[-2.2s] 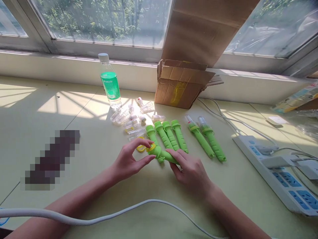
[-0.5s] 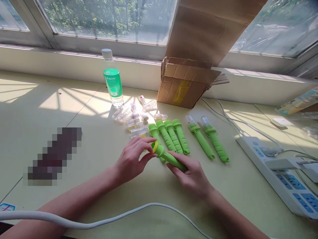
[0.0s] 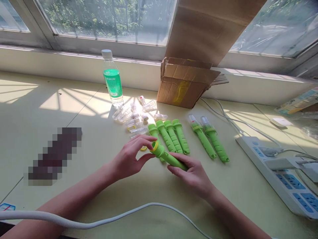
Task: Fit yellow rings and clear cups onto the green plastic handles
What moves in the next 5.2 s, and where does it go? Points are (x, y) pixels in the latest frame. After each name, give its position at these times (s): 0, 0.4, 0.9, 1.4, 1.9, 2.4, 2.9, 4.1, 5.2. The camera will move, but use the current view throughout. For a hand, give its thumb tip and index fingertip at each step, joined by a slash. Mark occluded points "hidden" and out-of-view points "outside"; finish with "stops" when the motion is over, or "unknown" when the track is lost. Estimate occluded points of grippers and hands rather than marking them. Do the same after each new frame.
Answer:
green plastic handle: (169, 159) (170, 161) (171, 162) (172, 164) (171, 163) (170, 164) (171, 165) stops
yellow ring: (156, 146) (156, 150) (156, 149) (157, 149) (158, 150) (158, 152) (159, 152) (160, 153) (161, 154)
left hand: (154, 156)/(153, 152) (156, 159)/(153, 156) (155, 160)/(153, 156) (156, 160)/(155, 155) (157, 163)/(156, 156) (159, 165)/(156, 158) (159, 164)/(156, 158) (159, 163)/(157, 159) (159, 165)/(158, 160)
right hand: (169, 166)/(164, 156) (170, 170)/(166, 157) (172, 166)/(167, 161) (174, 163)/(166, 165) (169, 166)/(169, 169) (165, 171)/(166, 164) (170, 164)/(169, 173) (165, 171)/(166, 168) (169, 166)/(168, 174)

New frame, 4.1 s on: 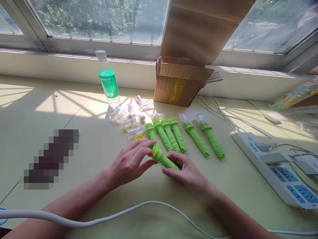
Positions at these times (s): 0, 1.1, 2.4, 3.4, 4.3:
right hand: (162, 169)/(163, 166) (165, 164)/(165, 172) (166, 164)/(164, 173) (162, 172)/(164, 164) (166, 163)/(163, 171)

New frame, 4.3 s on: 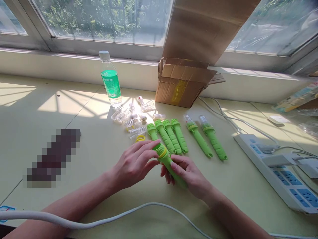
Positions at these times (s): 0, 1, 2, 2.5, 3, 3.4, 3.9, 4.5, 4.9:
left hand: (157, 162)/(158, 159) (155, 161)/(159, 158) (154, 161)/(157, 160) (157, 166)/(159, 163) (153, 163)/(158, 162) (155, 165)/(160, 164) (160, 169)/(159, 164) (151, 157)/(155, 155) (150, 149)/(153, 148)
right hand: (168, 164)/(164, 172) (166, 169)/(167, 172) (165, 171)/(167, 165) (165, 174)/(165, 166) (165, 173)/(166, 167) (170, 164)/(165, 173) (171, 161)/(168, 175) (173, 154)/(167, 167) (173, 155)/(167, 168)

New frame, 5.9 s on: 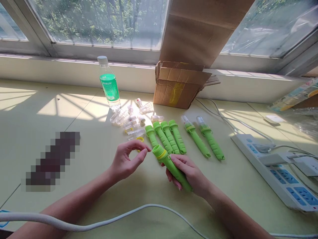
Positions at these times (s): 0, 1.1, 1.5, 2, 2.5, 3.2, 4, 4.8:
left hand: (147, 151)/(149, 152) (145, 155)/(148, 157) (149, 153)/(148, 153) (147, 152)/(148, 153) (139, 140)/(139, 143) (135, 139)/(136, 132) (131, 130)/(131, 126) (127, 122)/(128, 119)

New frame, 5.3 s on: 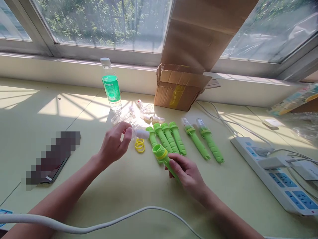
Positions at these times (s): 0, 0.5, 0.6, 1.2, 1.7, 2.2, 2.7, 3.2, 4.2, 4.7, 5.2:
yellow ring: (162, 155) (163, 154) (164, 156) (161, 159) (166, 156) (165, 157) (163, 157) (159, 158) (156, 160) (157, 158) (161, 165)
white plastic insert: (140, 133) (148, 147) (149, 148) (148, 153) (154, 145) (152, 147) (151, 146) (148, 152) (144, 156) (145, 154) hidden
clear plastic cup: (138, 134) (138, 134) (138, 134) (138, 134) (138, 134) (138, 133) (140, 139) (143, 149) (140, 154) (141, 152) (146, 161)
left hand: (130, 130)/(132, 132) (139, 143)/(140, 145) (141, 144)/(140, 149) (145, 153)/(146, 151) (136, 141)/(138, 135) (133, 141)/(137, 133) (147, 151)/(140, 128) (150, 153)/(148, 145) (149, 153)/(147, 153) (149, 154)/(147, 149) (150, 155)/(147, 160)
right hand: (170, 161)/(165, 162) (169, 165)/(166, 156) (169, 166)/(165, 157) (168, 167)/(163, 162) (169, 165)/(168, 170) (169, 165)/(166, 166) (168, 165)/(162, 159) (167, 168)/(165, 159) (168, 168)/(164, 160) (170, 166)/(166, 158) (172, 161)/(170, 167)

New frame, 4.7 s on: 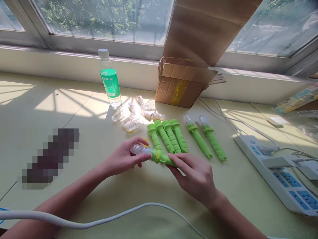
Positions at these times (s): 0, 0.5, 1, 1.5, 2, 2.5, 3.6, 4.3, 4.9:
green plastic handle: (167, 160) (170, 166) (163, 175) (163, 165) (163, 177) (161, 171) (160, 176) (158, 179) (159, 172)
yellow ring: (158, 156) (162, 164) (153, 170) (152, 162) (152, 173) (150, 166) (149, 171) (149, 175) (151, 169)
clear plastic cup: (142, 151) (146, 160) (140, 162) (141, 159) (140, 169) (140, 163) (139, 167) (139, 174) (140, 166)
left hand: (150, 153)/(148, 147) (151, 154)/(147, 159) (141, 149)/(141, 161) (147, 143)/(144, 156) (143, 157)/(144, 159) (144, 144)/(142, 154) (143, 157)/(145, 154) (142, 160)/(146, 160) (145, 148)/(144, 151)
right hand: (171, 165)/(167, 157) (174, 160)/(171, 166) (163, 176)/(162, 185) (167, 169)/(164, 162) (161, 180)/(159, 183) (163, 176)/(162, 167) (160, 181)/(156, 184) (159, 185)/(159, 190) (161, 179)/(160, 170)

